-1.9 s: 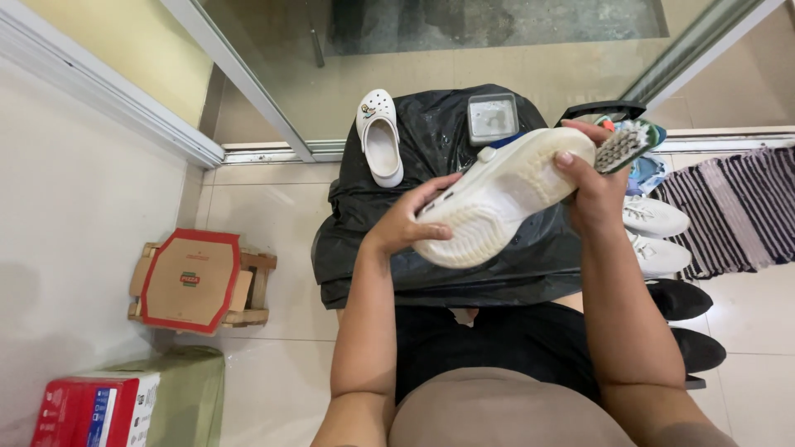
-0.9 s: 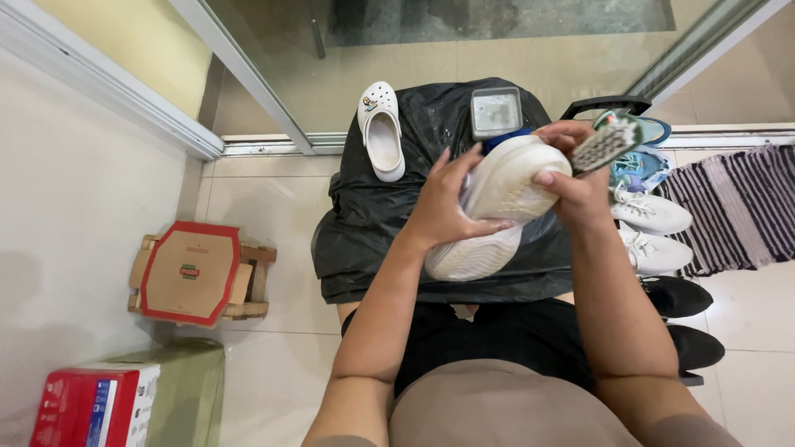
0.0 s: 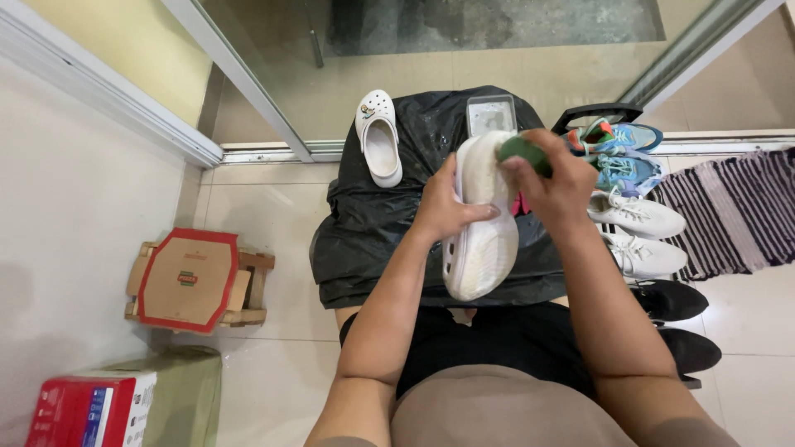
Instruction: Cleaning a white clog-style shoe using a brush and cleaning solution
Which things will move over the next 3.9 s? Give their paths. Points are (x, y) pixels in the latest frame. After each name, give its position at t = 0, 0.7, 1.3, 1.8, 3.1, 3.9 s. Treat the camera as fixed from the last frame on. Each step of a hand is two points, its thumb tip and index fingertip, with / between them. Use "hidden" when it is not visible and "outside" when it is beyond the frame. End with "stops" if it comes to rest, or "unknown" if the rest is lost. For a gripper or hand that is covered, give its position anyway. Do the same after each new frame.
white clog with charms: (484, 216) (472, 229) (469, 230) (467, 233) (470, 230) (471, 224)
green scrub brush: (524, 158) (498, 161) (498, 153) (483, 199) (487, 196) (501, 151)
left hand: (498, 214)/(473, 169) (484, 218)/(472, 176) stops
right hand: (506, 161)/(523, 133) (498, 170)/(483, 142) (498, 165)/(479, 136) (479, 210)/(460, 189) (486, 202)/(470, 175) (505, 163)/(492, 133)

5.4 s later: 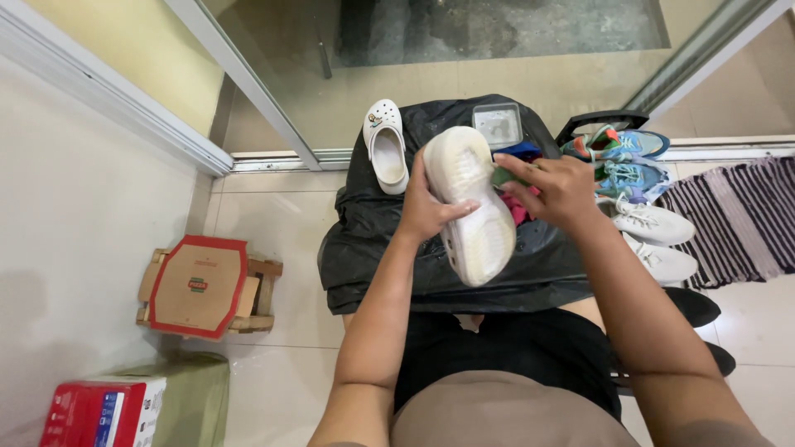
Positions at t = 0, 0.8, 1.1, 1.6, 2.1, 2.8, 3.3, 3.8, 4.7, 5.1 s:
white clog with charms: (470, 205) (470, 205) (472, 202) (475, 203) (479, 205) (479, 207) (483, 214) (482, 211) (481, 208) (487, 215)
green scrub brush: (507, 178) (504, 178) (498, 176) (491, 185) (488, 177) (487, 175) (508, 156) (505, 174) (510, 157) (498, 161)
left hand: (485, 210)/(445, 143) (487, 207)/(445, 140) (487, 205)/(445, 140) (490, 203)/(450, 141) (491, 204)/(450, 145) (496, 201)/(451, 145) (502, 210)/(460, 150) (500, 205)/(456, 147) (496, 208)/(453, 144) (505, 214)/(466, 149)
right hand: (507, 182)/(498, 158) (504, 179)/(497, 161) (498, 178)/(493, 156) (491, 187)/(488, 166) (486, 178)/(484, 156) (485, 177)/(485, 153) (505, 161)/(510, 132) (503, 181)/(504, 154) (509, 165)/(513, 133) (494, 167)/(499, 138)

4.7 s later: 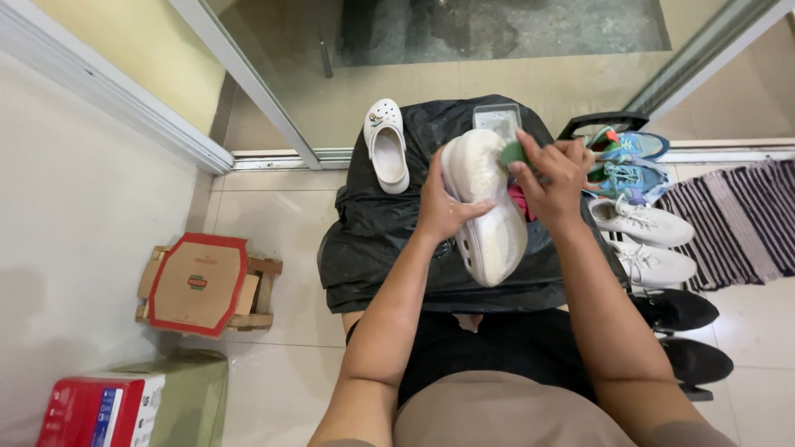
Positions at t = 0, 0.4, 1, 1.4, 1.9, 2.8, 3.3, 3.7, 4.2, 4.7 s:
white clog with charms: (483, 207) (490, 215) (482, 205) (489, 214) (491, 211) (491, 207) (487, 202) (483, 198) (475, 191) (478, 194)
green scrub brush: (513, 156) (501, 160) (510, 154) (500, 160) (506, 156) (507, 163) (514, 157) (510, 159) (496, 171) (498, 162)
right hand: (512, 165)/(516, 133) (498, 166)/(502, 138) (505, 166)/(510, 136) (493, 170)/(500, 138) (501, 165)/(509, 134) (503, 171)/(514, 140) (507, 167)/(519, 135) (507, 170)/(518, 138) (496, 182)/(502, 149) (498, 173)/(505, 142)

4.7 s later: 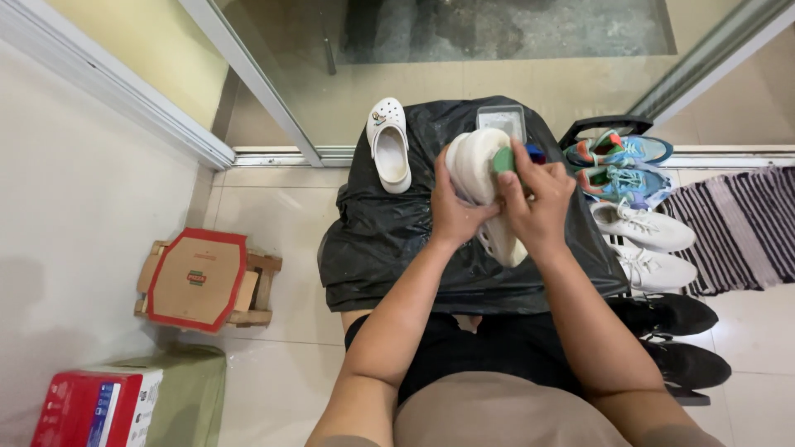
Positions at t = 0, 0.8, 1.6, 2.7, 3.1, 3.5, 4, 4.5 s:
white clog with charms: (483, 195) (484, 197) (450, 168) (488, 189) (496, 189) (502, 163) (518, 171) (486, 165)
green scrub brush: (504, 164) (502, 167) (543, 186) (571, 178) (566, 174) (558, 185) (579, 170) (574, 167)
left hand: (508, 200)/(455, 142) (507, 200)/(454, 143) (442, 169)/(385, 153) (440, 205)/(457, 181) (480, 242)/(471, 202) (491, 228)/(453, 183) (491, 225)/(484, 166) (472, 219)/(475, 172)
right hand: (504, 174)/(513, 144) (498, 172)/(512, 141) (540, 190)/(535, 196) (551, 174)/(565, 140) (554, 169)/(553, 141) (535, 183)/(535, 194) (566, 162)/(546, 175) (554, 169)/(568, 151)

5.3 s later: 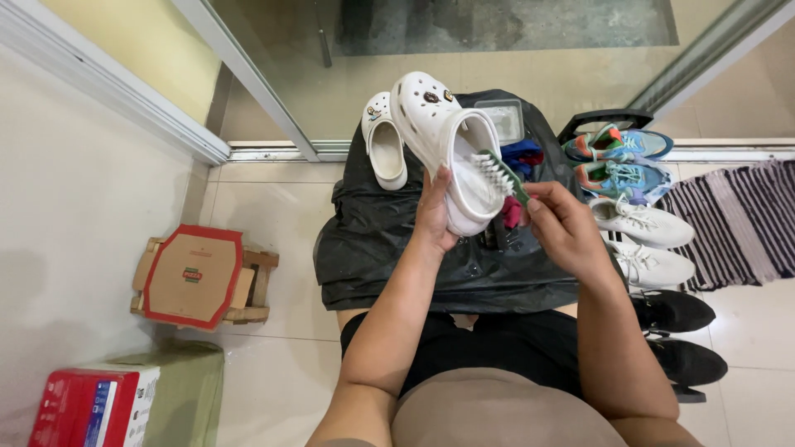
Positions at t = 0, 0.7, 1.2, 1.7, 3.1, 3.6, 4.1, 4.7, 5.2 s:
white clog with charms: (447, 151) (437, 153) (445, 159) (455, 156) (478, 171) (499, 173) (501, 173) (491, 175) (474, 174)
green scrub brush: (507, 181) (479, 201) (491, 201) (495, 191) (501, 176) hidden hidden (488, 183) (475, 206)
left hand: (445, 167)/(434, 149) (433, 169)/(425, 151) (462, 175)/(431, 155) (478, 178)/(434, 153) (472, 201)/(471, 181) (487, 208)/(484, 184) (483, 205)/(487, 185) (457, 194)/(487, 193) (437, 177)/(479, 183)
right hand: (533, 203)/(522, 189) (497, 226)/(491, 222) (507, 228)/(508, 225) (509, 218)/(516, 217) (517, 212)/(520, 209) (520, 186)/(518, 186) (514, 185)/(514, 182) (506, 218)/(505, 211) (500, 241)/(509, 247)

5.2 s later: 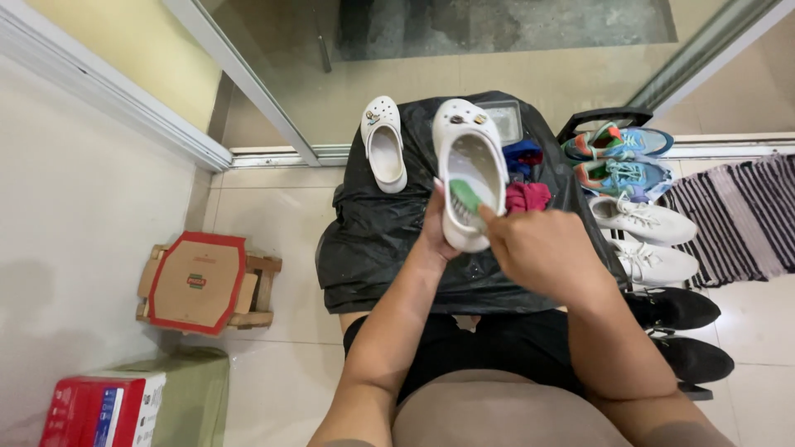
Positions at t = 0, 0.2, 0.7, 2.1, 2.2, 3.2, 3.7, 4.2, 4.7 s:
white clog with charms: (470, 171) (481, 168) (480, 165) (408, 139) (450, 142) (424, 145) (432, 141) (447, 141) (409, 135)
green scrub brush: (470, 202) (477, 178) (478, 175) (475, 187) (478, 190) (493, 215) (490, 204) (487, 207) (484, 210)
left hand: (433, 175)/(475, 180) (445, 182)/(480, 182) (444, 180)/(480, 179) (456, 191)/(409, 149) (474, 191)/(441, 149) (466, 212)/(435, 167) (453, 198)/(427, 157) (456, 189)/(443, 162) (435, 184)/(413, 151)
right hand: (495, 237)/(504, 243) (492, 212)/(504, 221) (502, 207)/(500, 203) (499, 213)/(489, 195) (503, 187)/(492, 167) (522, 228)/(499, 206) (503, 216)/(495, 201) (518, 180)/(493, 165) (491, 231)/(486, 211)

